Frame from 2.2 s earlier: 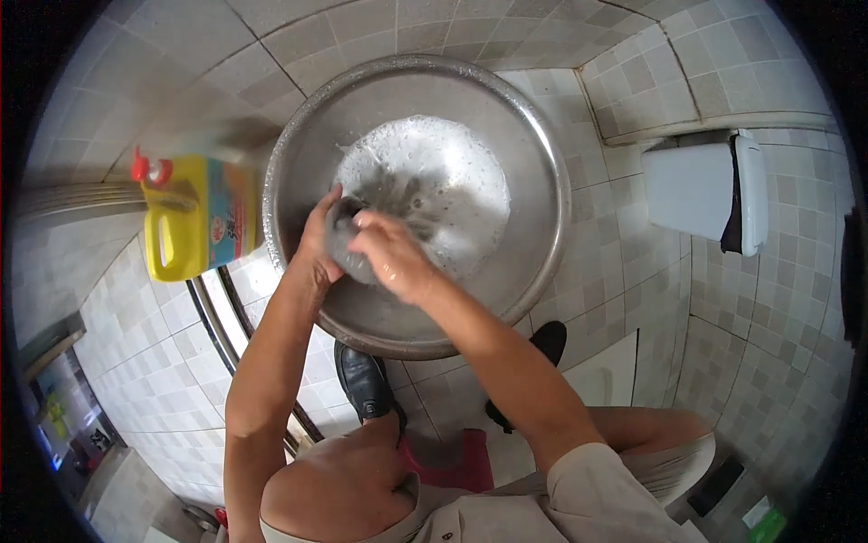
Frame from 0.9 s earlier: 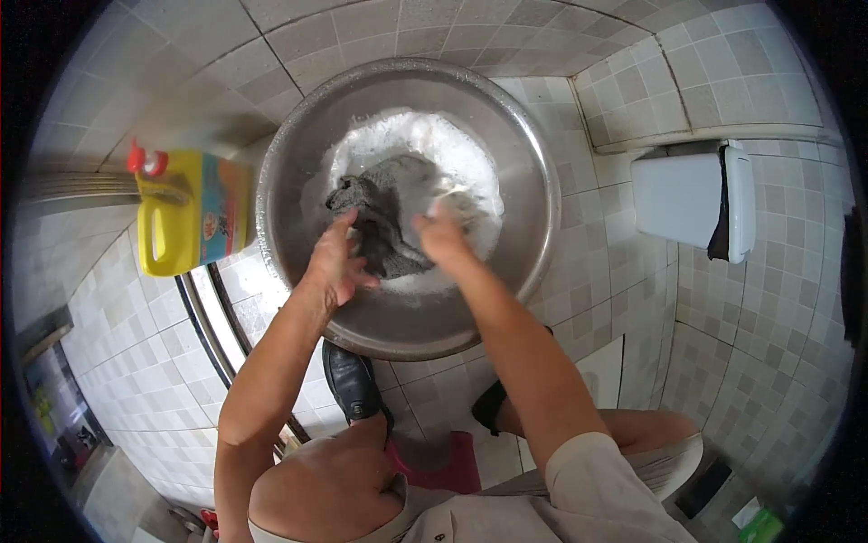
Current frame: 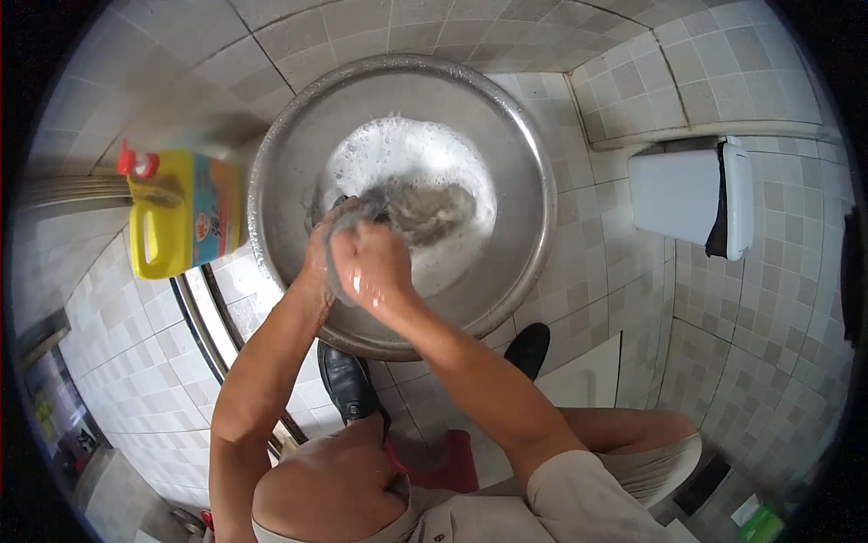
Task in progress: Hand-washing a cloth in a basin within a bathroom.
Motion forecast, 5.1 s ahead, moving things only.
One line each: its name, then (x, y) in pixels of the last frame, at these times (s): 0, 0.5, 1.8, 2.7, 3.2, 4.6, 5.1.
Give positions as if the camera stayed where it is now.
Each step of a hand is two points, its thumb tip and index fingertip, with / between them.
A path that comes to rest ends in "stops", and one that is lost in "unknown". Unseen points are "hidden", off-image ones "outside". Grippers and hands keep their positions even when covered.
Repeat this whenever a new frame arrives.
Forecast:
gray cloth: (347, 228) (384, 204) (364, 219) (397, 226) (337, 245) (404, 215) (349, 248)
left hand: (340, 208)/(361, 206) (347, 207)/(351, 224) (343, 197)/(357, 208) (347, 203)/(356, 202) (323, 185)/(362, 192) (363, 210)/(360, 223) (346, 196)/(368, 201)
right hand: (353, 220)/(360, 235) (424, 208)/(436, 196) (375, 222)/(374, 216) (443, 198)/(462, 188) (339, 260)/(326, 264) (470, 203)/(481, 197) (338, 293)/(351, 297)

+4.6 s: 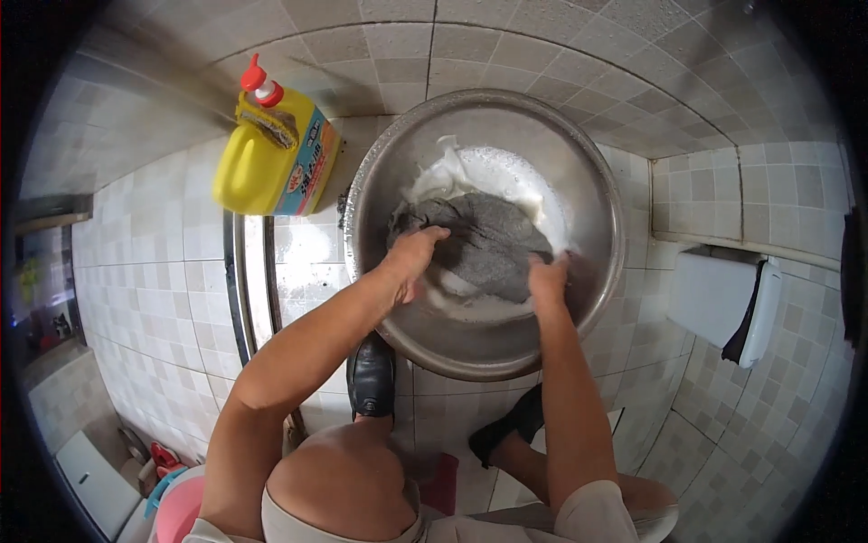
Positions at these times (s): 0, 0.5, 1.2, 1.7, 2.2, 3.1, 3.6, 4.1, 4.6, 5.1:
gray cloth: (477, 243) (431, 257) (488, 276) (446, 250) (440, 259) (455, 275) (469, 231) (443, 247) (483, 240) (446, 242)
left hand: (450, 226)/(435, 236) (436, 207)/(453, 218) (493, 239)/(500, 241) (441, 222)/(446, 237) (447, 213)/(461, 223) (469, 224)/(486, 232) (440, 217)/(431, 232) (447, 208)/(463, 226) (454, 210)/(447, 213) (436, 207)/(459, 228)
right hand: (537, 252)/(545, 249) (420, 298)/(428, 305) (514, 240)/(506, 245) (455, 255)/(457, 253) (457, 238)/(453, 250) (491, 246)/(482, 250) (498, 242)/(507, 234) (431, 249)/(437, 268) (532, 246)/(536, 242) (482, 226)/(478, 230)

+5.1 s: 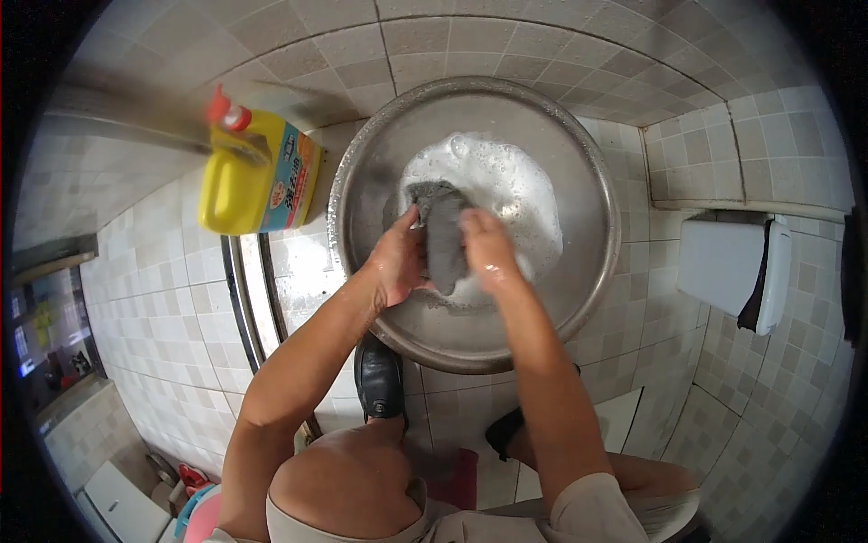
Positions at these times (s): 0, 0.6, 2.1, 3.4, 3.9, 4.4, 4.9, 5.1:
gray cloth: (442, 236) (416, 235) (417, 229) (426, 223) (475, 238) (404, 236) (447, 261) (471, 249)
left hand: (424, 202)/(453, 220) (406, 190)/(444, 209) (415, 226)/(427, 220) (415, 188)/(434, 204) (427, 197)/(432, 199) (406, 189)/(435, 202) (447, 218)/(458, 229) (451, 198)/(451, 205)
right hand: (477, 216)/(475, 220) (423, 268)/(414, 254) (392, 250)/(404, 262) (398, 243)/(400, 256) (530, 239)/(538, 230) (402, 249)/(400, 257) (465, 242)/(468, 245) (518, 244)/(531, 237)

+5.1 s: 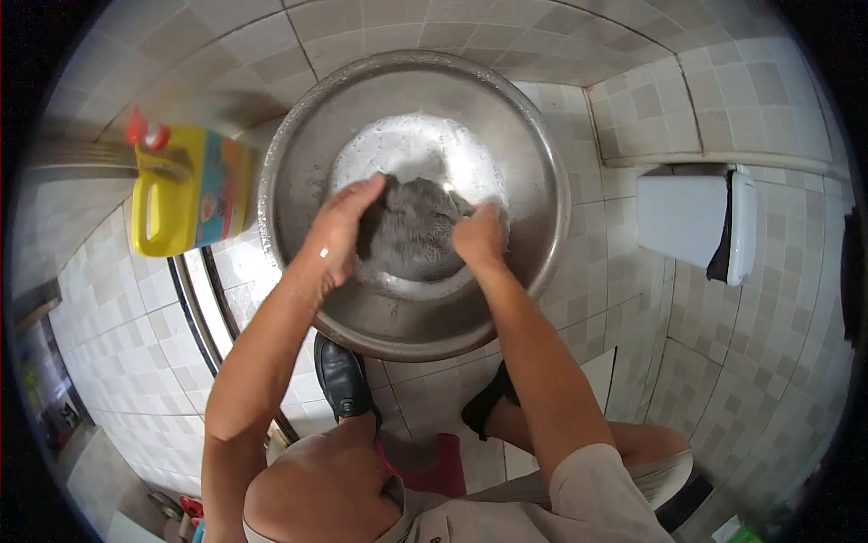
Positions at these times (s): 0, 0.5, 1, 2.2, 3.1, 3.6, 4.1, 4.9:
gray cloth: (412, 231) (341, 226) (353, 247) (394, 240) (362, 253) (429, 237) (372, 201) (416, 230)
left hand: (377, 181)/(383, 189) (336, 184)/(366, 196) (361, 210)/(376, 204) (387, 198)/(407, 207) (340, 179)/(381, 187) (419, 216)/(424, 214) (356, 183)/(378, 200) (388, 204)/(395, 208)
right hand: (463, 217)/(476, 208) (336, 247)/(329, 239) (372, 209)/(376, 214) (416, 206)/(416, 212) (374, 258)/(366, 250) (446, 209)/(447, 206) (407, 226)/(403, 196) (462, 205)/(467, 196)

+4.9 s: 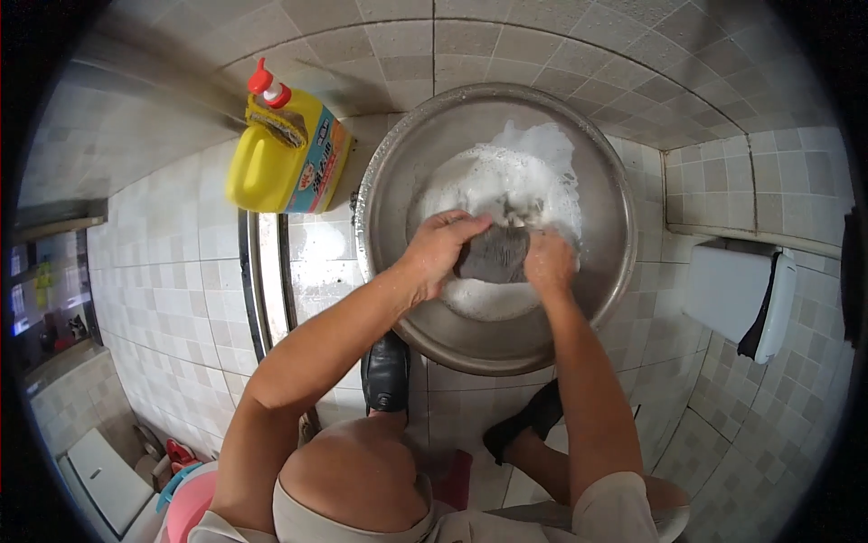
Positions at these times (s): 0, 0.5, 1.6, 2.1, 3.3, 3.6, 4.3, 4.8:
gray cloth: (494, 252) (444, 230) (500, 237) (469, 203) (485, 226) (432, 243) (501, 252) (447, 236)
left hand: (482, 223)/(485, 228) (448, 207)/(463, 231) (491, 215)/(484, 180) (456, 208)/(443, 216) (470, 226)/(456, 239) (446, 207)/(465, 226) (513, 217)/(503, 224) (449, 206)/(470, 230)
right hand: (537, 240)/(542, 233) (457, 242)/(449, 238) (528, 252)/(529, 235) (490, 224)/(508, 210) (526, 243)/(526, 236) (430, 279)/(425, 264) (533, 245)/(544, 243) (438, 252)/(438, 247)

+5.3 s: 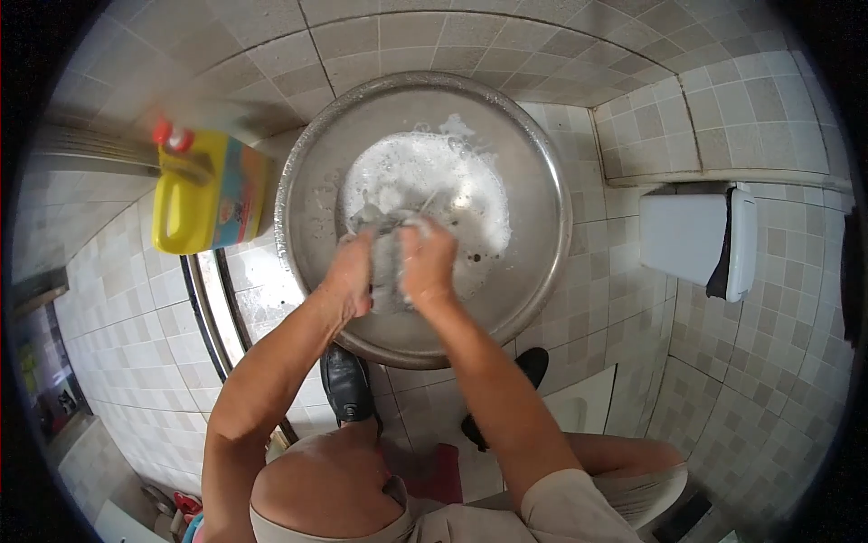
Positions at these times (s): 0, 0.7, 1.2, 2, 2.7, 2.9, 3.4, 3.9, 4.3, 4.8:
gray cloth: (385, 261) (405, 214) (356, 247) (405, 243) (406, 203) (377, 210) (361, 248) (412, 215) (347, 253) (380, 259)
left hand: (376, 221)/(403, 228) (354, 195)/(351, 185) (344, 207)/(381, 224) (390, 219)/(407, 223) (358, 212)/(355, 212) (360, 222)/(374, 238) (365, 204)/(382, 214) (356, 204)/(363, 215) (322, 187)/(371, 194) (379, 210)/(401, 219)
right hand: (398, 233)/(400, 227) (453, 211)/(461, 202) (347, 264)/(349, 271) (413, 243)/(405, 251) (472, 223)/(483, 215) (381, 237)/(391, 223) (361, 250)/(362, 254) (468, 212)/(485, 206) (363, 286)/(348, 256) (388, 217)/(394, 229)

